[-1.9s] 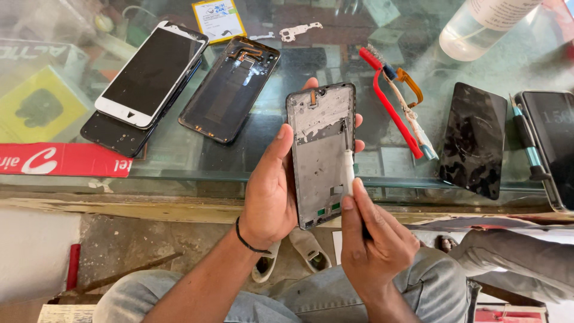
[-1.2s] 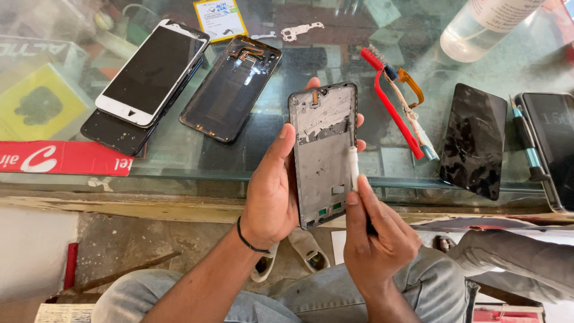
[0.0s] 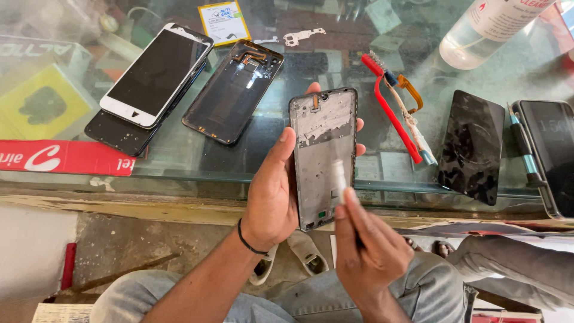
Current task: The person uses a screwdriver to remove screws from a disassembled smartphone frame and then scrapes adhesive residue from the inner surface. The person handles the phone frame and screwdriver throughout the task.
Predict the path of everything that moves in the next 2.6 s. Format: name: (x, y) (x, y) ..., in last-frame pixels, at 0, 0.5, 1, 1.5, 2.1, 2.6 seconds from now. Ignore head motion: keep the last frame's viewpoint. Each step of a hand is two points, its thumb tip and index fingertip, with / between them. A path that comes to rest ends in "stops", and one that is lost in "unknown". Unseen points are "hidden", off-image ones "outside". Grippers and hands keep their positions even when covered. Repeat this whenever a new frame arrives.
white-handled screwdriver: (340, 179) (338, 178) (332, 180) (329, 181) (314, 185) (320, 182)
right hand: (343, 205)/(354, 188) (340, 205)/(352, 188) (335, 206)/(345, 189) (332, 207)/(340, 188) (321, 211)/(327, 191) (327, 209)/(335, 189)

